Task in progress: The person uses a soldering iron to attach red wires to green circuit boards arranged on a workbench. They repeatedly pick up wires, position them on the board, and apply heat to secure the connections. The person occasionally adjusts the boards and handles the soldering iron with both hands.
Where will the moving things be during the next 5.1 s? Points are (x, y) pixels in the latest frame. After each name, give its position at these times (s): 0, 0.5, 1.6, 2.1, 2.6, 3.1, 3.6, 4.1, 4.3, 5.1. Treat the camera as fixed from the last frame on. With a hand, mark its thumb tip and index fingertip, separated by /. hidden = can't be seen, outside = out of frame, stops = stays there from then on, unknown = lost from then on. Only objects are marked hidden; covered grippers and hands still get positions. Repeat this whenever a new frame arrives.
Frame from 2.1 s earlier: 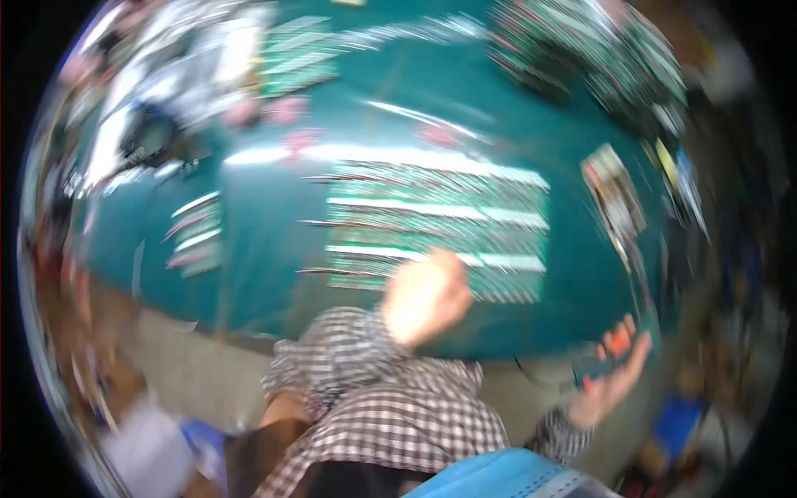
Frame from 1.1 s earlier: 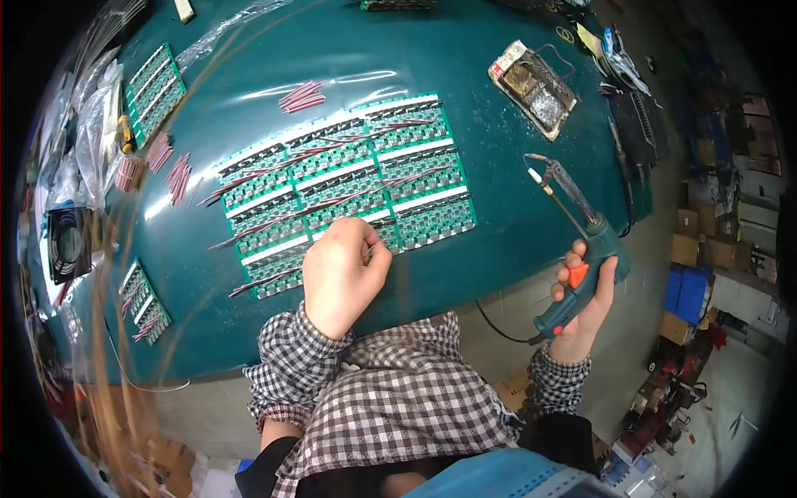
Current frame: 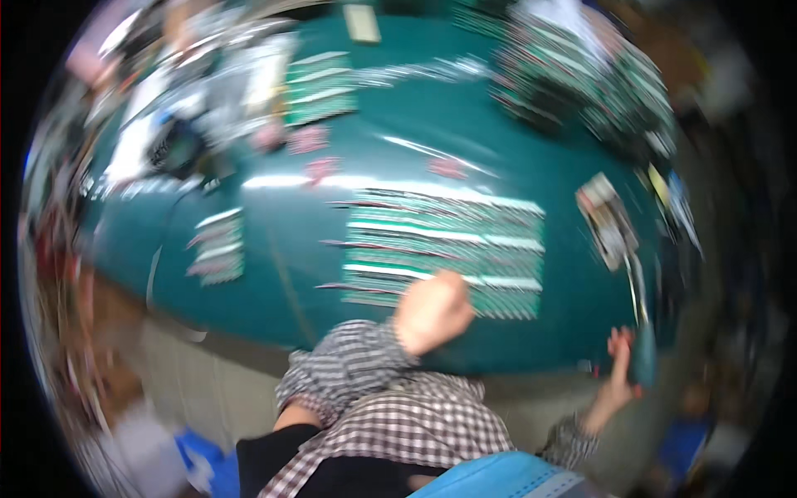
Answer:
teal soldering gun with orange trigger: (643, 342) (628, 335) (654, 323) (663, 332) (658, 313) (658, 349) (668, 358) (607, 379) (603, 374) (554, 403)
right hand: (631, 356)/(633, 338) (630, 342)/(643, 321) (633, 326)/(643, 320) (653, 334)/(647, 328) (649, 315)/(642, 311) (658, 357)/(642, 347) (657, 354)/(649, 343) (610, 390)/(589, 379) (607, 386)/(583, 378) (518, 416)/(538, 396)

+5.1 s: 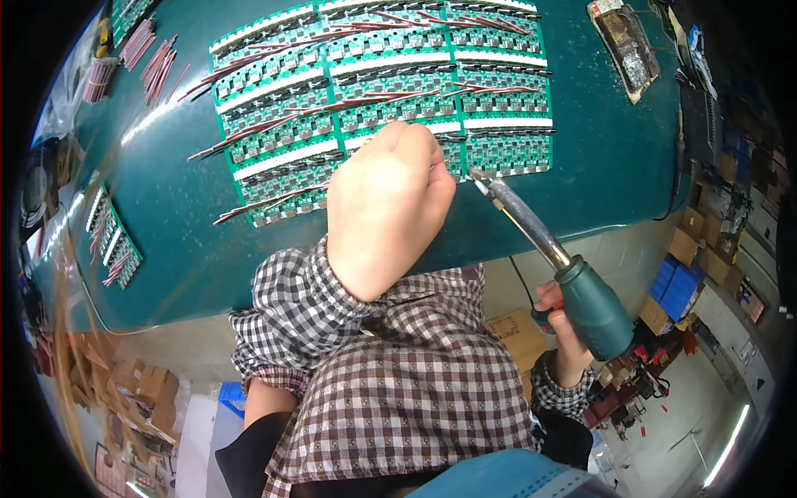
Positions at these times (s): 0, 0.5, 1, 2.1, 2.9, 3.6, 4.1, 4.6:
teal soldering gun with orange trigger: (585, 293) (574, 292) (572, 290) (586, 283) (594, 257) (586, 256) (581, 259) (579, 259)
right hand: (540, 315)/(561, 278) (521, 313)/(545, 284) (519, 310)/(543, 282) (550, 303)/(554, 275) (580, 283)/(563, 252) (570, 278)/(552, 252) (561, 283)/(551, 252) (554, 285)/(550, 252)

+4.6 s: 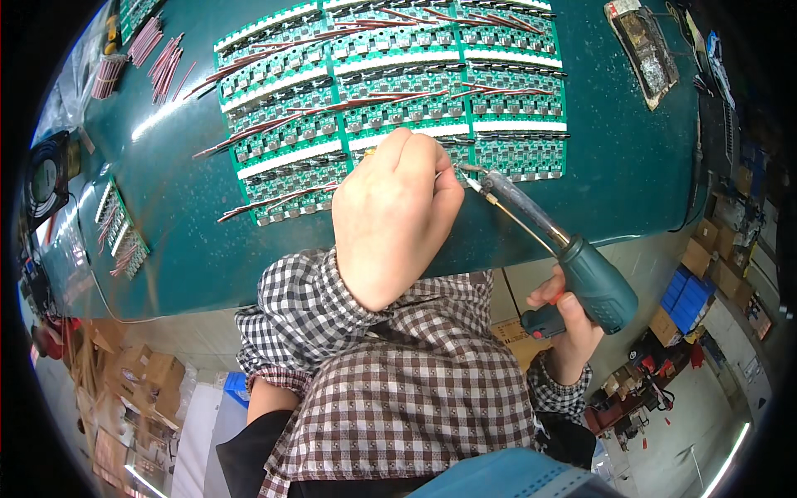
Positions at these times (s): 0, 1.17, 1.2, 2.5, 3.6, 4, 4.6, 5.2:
teal soldering gun with orange trigger: (589, 271) (593, 276) (593, 276) (652, 204) (643, 140) (640, 143) (662, 171) (669, 195)
left hand: (439, 175)/(433, 169) (439, 173)/(435, 170) (439, 173)/(435, 169) (365, 183)/(355, 177) (457, 185)/(489, 104) (427, 162)/(396, 87) (195, 74)/(185, 70) (197, 72)/(186, 77)
right hand: (561, 297)/(560, 262) (565, 297)/(560, 265) (566, 298)/(561, 266) (658, 220)/(626, 197) (645, 151)/(614, 129) (643, 150)/(615, 131) (663, 178)/(642, 164) (668, 198)/(647, 181)

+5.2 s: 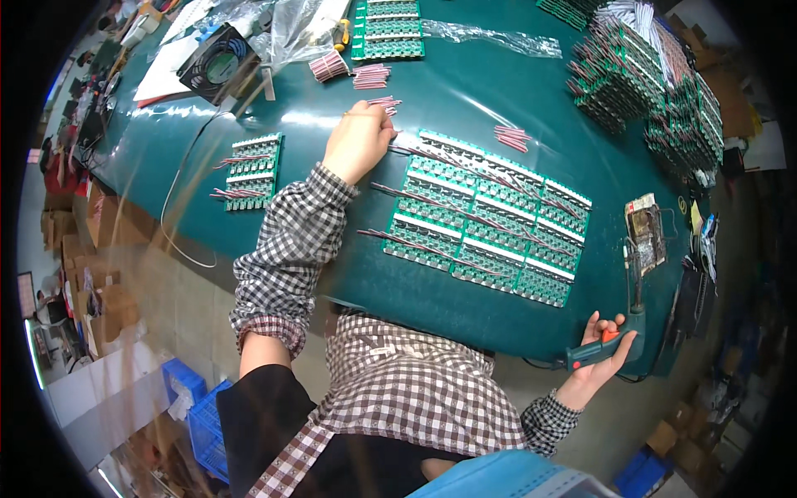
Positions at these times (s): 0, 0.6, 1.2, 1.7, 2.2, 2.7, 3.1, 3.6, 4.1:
teal soldering gun with orange trigger: (634, 330) (634, 331) (607, 312) (601, 321) (590, 329) (587, 330) (616, 362) (604, 371) (600, 366)
short red wire: hidden hidden (541, 308) (536, 312) (529, 316) (525, 314) (483, 266) (501, 276) (496, 275)
left hand: (391, 129)/(382, 125) (386, 130)/(380, 123) (528, 308)/(531, 302) (532, 315)/(532, 307) (528, 318)/(526, 312) (527, 314)/(524, 309) (489, 271)/(485, 265) (501, 278)/(501, 273) (494, 278)/(496, 271)
right hand: (633, 332)/(620, 320) (630, 336)/(618, 323) (572, 322)/(593, 298) (553, 319)/(579, 302) (542, 323)/(566, 308) (538, 325)/(562, 311) (604, 374)/(596, 346) (592, 384)/(590, 357) (588, 376)/(582, 354)

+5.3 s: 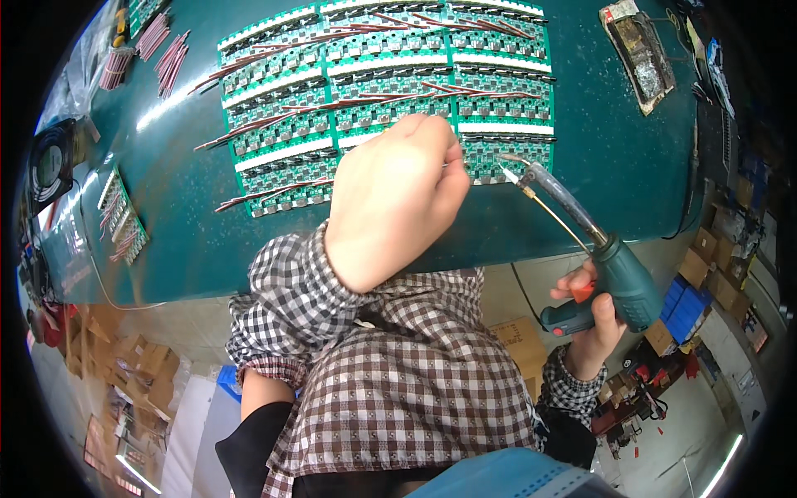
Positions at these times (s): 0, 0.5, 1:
teal soldering gun with orange trigger: (619, 271) (611, 269) (602, 268)
right hand: (603, 298)/(590, 256) (595, 294)/(580, 255) (578, 294)/(571, 254)

